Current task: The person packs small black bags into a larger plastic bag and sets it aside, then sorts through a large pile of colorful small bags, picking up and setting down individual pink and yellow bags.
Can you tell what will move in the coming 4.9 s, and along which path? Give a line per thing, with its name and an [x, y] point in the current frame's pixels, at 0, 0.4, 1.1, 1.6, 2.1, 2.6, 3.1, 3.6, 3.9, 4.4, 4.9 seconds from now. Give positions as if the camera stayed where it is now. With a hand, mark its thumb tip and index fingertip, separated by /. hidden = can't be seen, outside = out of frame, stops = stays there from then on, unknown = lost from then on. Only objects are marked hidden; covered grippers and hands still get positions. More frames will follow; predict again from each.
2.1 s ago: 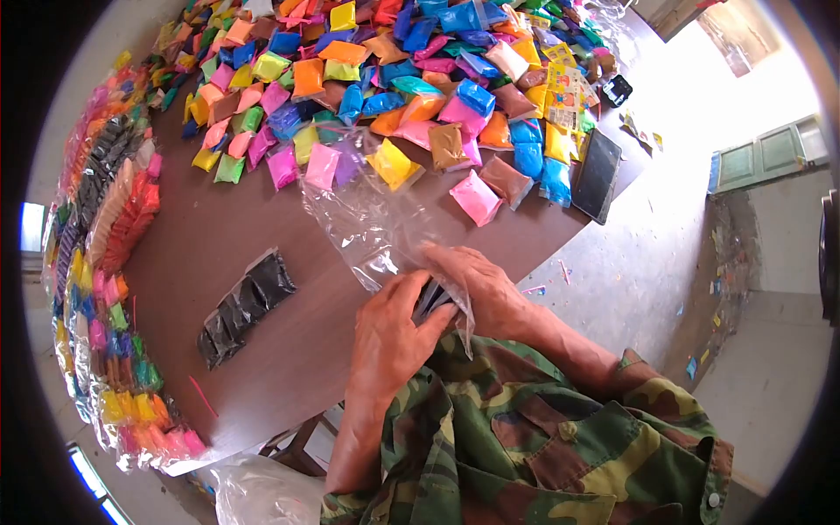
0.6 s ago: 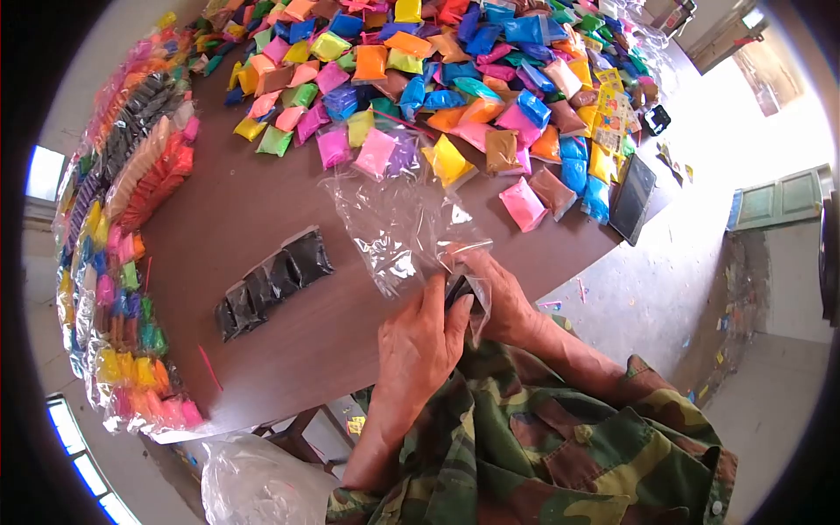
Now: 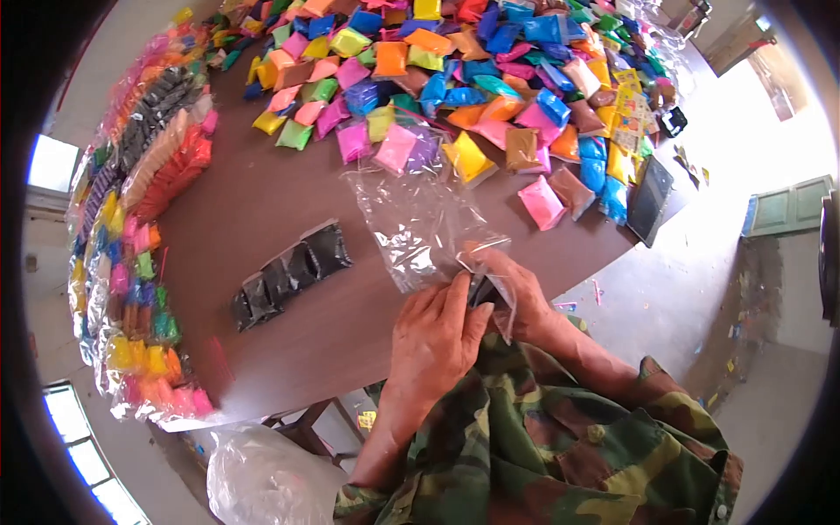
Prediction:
bunch of small black bags: [327, 249] [327, 249] [338, 273] [441, 257] [454, 265] [462, 268] [465, 270] [462, 269] stops
bunch of small black bags: [301, 266] [301, 266] [301, 266] [301, 266] [301, 266] [301, 266] [301, 266] [306, 269] [303, 263] [314, 285] [423, 236]
left hand: [484, 306]/[466, 275] [320, 254]/[305, 226] [339, 284]/[332, 255] [447, 265]/[419, 247] [457, 275]/[448, 246] [470, 268]/[451, 250] [456, 263]/[445, 251] [311, 292]/[299, 261] [294, 265]/[288, 237] [314, 288]/[305, 264] [432, 243]/[413, 220]
right hand: [467, 310]/[468, 253] [461, 307]/[467, 254] [462, 308]/[468, 252] [465, 304]/[473, 242] stops

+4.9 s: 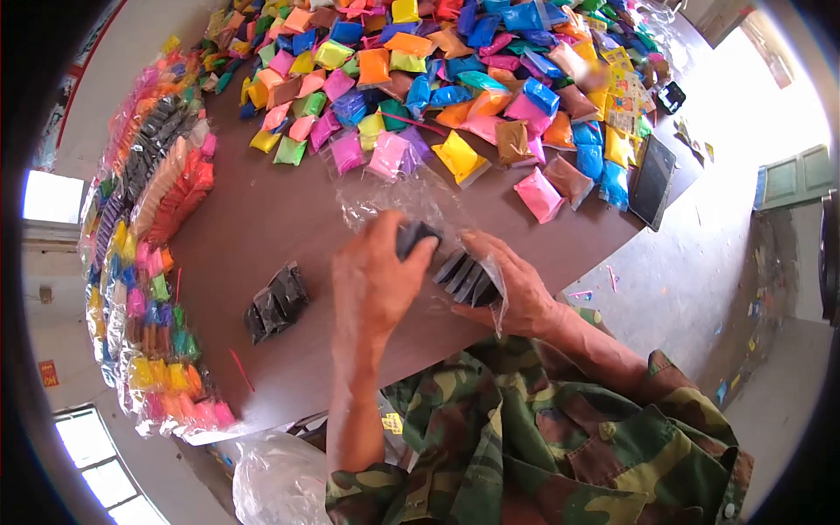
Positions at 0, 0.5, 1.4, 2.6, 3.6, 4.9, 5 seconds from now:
bunch of small black bags: [417, 240] [436, 251] [429, 247] [412, 235] [425, 238] [428, 251] [428, 252]
bunch of small black bags: [289, 290] [289, 290] [289, 290] [293, 291] [397, 195] [390, 234] [397, 235]
left hand: [426, 247]/[406, 226] [445, 252]/[433, 234] [402, 252]/[391, 235] [291, 299]/[281, 271] [397, 207]/[379, 186] [399, 247]/[387, 221] [404, 247]/[391, 217]

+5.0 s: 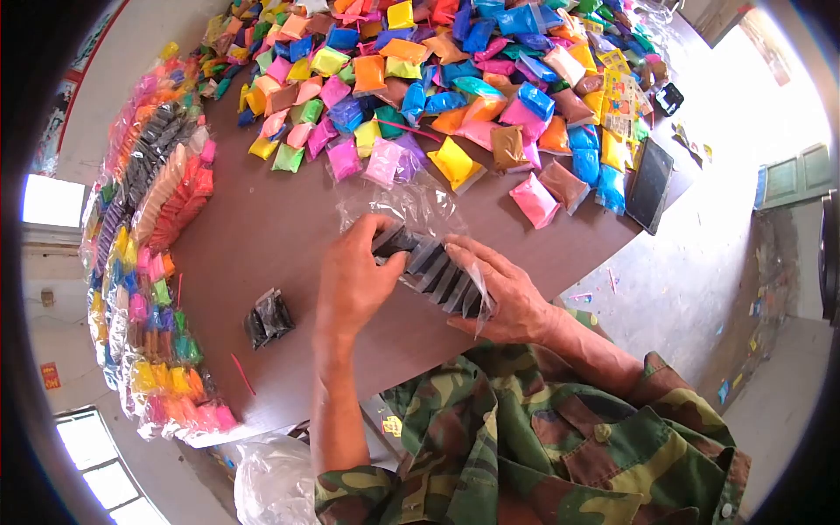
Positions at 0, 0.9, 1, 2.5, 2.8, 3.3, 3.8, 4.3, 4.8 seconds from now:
large clear plastic bag: [423, 243] [433, 245] [431, 246] [428, 236] [422, 232] [428, 239] [431, 254] [427, 223] [439, 258]
bunch of small black bags: [467, 298] [478, 294] [479, 294] [468, 292] [465, 288] [467, 290] [468, 299] [478, 322] [476, 311]
bunch of small black bags: [445, 278] [454, 285] [454, 285] [436, 277] [431, 275] [435, 278] [436, 286] [441, 292] [447, 299]
bunch of small black bags: [424, 259] [432, 269] [432, 270] [418, 250] [410, 247] [414, 254] [418, 265] [427, 273] [436, 281]
bunch of small black bags: [392, 243] [411, 245] [409, 246] [397, 222] [388, 213] [387, 225] [394, 239] [405, 250] [417, 262]
bunch of small black bags: [273, 314] [273, 314] [273, 314] [279, 321] [286, 329] [329, 319] [320, 290] [372, 218] [390, 242]
left hand: [400, 254]/[387, 225] [416, 245]/[406, 225] [416, 242]/[402, 223] [277, 329]/[270, 304] [289, 338]/[276, 320] [337, 333]/[315, 311] [331, 301]/[308, 281] [383, 225]/[368, 208] [397, 256]/[384, 225]
right hand: [461, 319]/[453, 248] [457, 321]/[458, 237] [457, 319]/[458, 235] [484, 166]/[448, 180] [460, 163]/[446, 161] [411, 202]/[403, 203] [406, 235]/[395, 222] [429, 292]/[420, 270] [428, 194]/[419, 166]

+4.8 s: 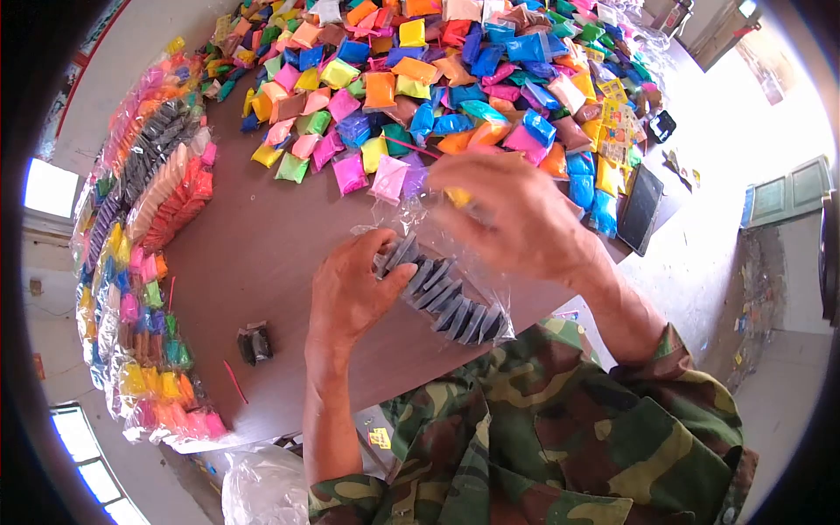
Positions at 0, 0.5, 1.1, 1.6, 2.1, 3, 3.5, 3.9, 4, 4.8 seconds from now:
large clear plastic bag: [444, 276] [439, 270] [426, 279] [422, 281] [423, 282] [429, 276] [437, 276] [433, 268] [433, 268] [432, 281]
bunch of small black bags: [459, 315] [459, 311] [443, 315] [439, 316] [439, 317] [450, 310] [464, 303] [468, 300] [468, 298] [461, 301]
bunch of small black bags: [255, 344] [255, 344] [255, 344] [258, 345] [263, 345] [286, 350] [384, 232] [374, 232] [373, 232] [369, 252]
left hand: [403, 272]/[392, 241] [400, 270]/[384, 243] [288, 305]/[271, 294] [238, 342]/[228, 337] [260, 337]/[250, 329] [296, 351]/[275, 327] [366, 221]/[358, 217] [366, 226]/[347, 224] [371, 231]/[348, 227] [371, 254]/[358, 241]
right hand: [445, 216]/[437, 188] [451, 247]/[436, 232] [450, 254]/[426, 234] [449, 253]/[421, 235] [448, 258]/[424, 237] [452, 255]/[424, 234] [456, 255]/[425, 239] [457, 253]/[426, 233] [457, 254]/[427, 236] [445, 234]/[421, 229]

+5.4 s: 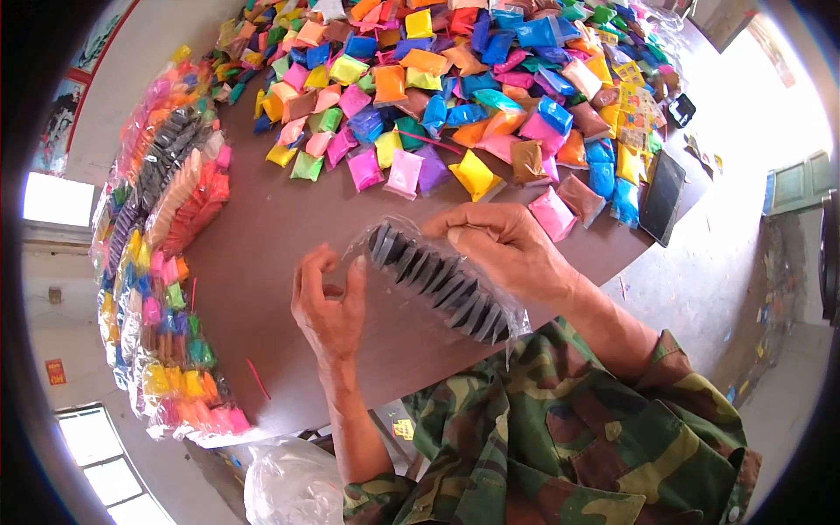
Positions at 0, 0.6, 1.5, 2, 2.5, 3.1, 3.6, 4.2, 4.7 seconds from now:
large clear plastic bag: [440, 278] [439, 285] [390, 285] [394, 287] [383, 289] [354, 319] [366, 302] [365, 307] [371, 311]
bunch of small black bags: [488, 323] [495, 322] [460, 266] [461, 268] [446, 272] [415, 293] [434, 270] [427, 272] [420, 288]
bunch of small black bags: [466, 303] [470, 308] [432, 281] [434, 282] [424, 284] [396, 309] hidden hidden [405, 299]
bunch of small black bags: [445, 285] [445, 290] [397, 294] [399, 294] [391, 302] [376, 322] hidden hidden [379, 322]
bunch of small black bags: [423, 269] [422, 276] [375, 300] [377, 300] [372, 313] [358, 336] [367, 340] stops
bunch of small black bags: [403, 256] [400, 269] [356, 308] [359, 308] [356, 321] [354, 343] [359, 347] stops
bunch of small black bags: [385, 244] [378, 262] [332, 315] [337, 319] [337, 332] [335, 356] hidden hidden [354, 361]
left hand: [359, 260]/[336, 246] [361, 253]/[358, 250] [350, 326]/[322, 295] [376, 363]/[318, 300] [353, 345]/[332, 330] [320, 360]/[291, 351] [377, 362]/[332, 318] [382, 366]/[348, 335] [391, 364]/[350, 339]
right hand: [455, 238]/[432, 239] [512, 362]/[506, 249] [447, 310]/[433, 241] [462, 302]/[439, 243] [439, 288]/[432, 255] [409, 331]/[389, 278] [390, 353]/[348, 324] [378, 354]/[351, 323] [419, 314]/[398, 268]

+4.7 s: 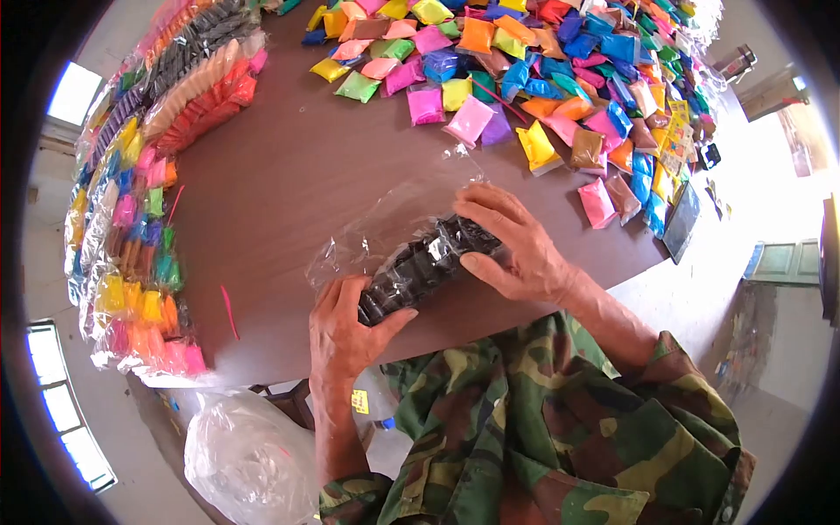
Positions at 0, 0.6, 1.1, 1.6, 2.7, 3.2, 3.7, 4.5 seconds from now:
large clear plastic bag: [409, 249] [421, 247] [434, 253] [436, 245] [417, 260] [420, 259] [410, 259] [388, 267]
bunch of small black bags: [480, 234] [502, 235] [504, 243] hidden [487, 250] [484, 255] hidden hidden
bunch of small black bags: [453, 244] [475, 243] [480, 252] [486, 250] [463, 266] [460, 270] [460, 267] hidden
bunch of small black bags: [428, 260] [449, 257] [458, 262] [467, 259] [439, 279] [438, 283] hidden hidden
bunch of small black bags: [407, 276] [424, 274] [434, 277] hidden [411, 292] [415, 299] hidden hidden
bunch of small black bags: [367, 307] [357, 314] [348, 320] [356, 320] hidden [339, 330] [346, 330] [335, 333]
left hand: [410, 318]/[369, 280] [437, 299]/[418, 238] [464, 297]/[433, 229] [489, 278]/[466, 217] [448, 308]/[412, 236] [453, 307]/[419, 245] [479, 289]/[450, 235] [430, 265]/[425, 253]
right hand: [469, 262]/[463, 205] [499, 216]/[491, 193] [486, 207]/[483, 214] [479, 203]/[480, 207] [479, 205]/[483, 206] [477, 207]/[483, 210] [474, 209]/[478, 211] [434, 304]/[427, 234]

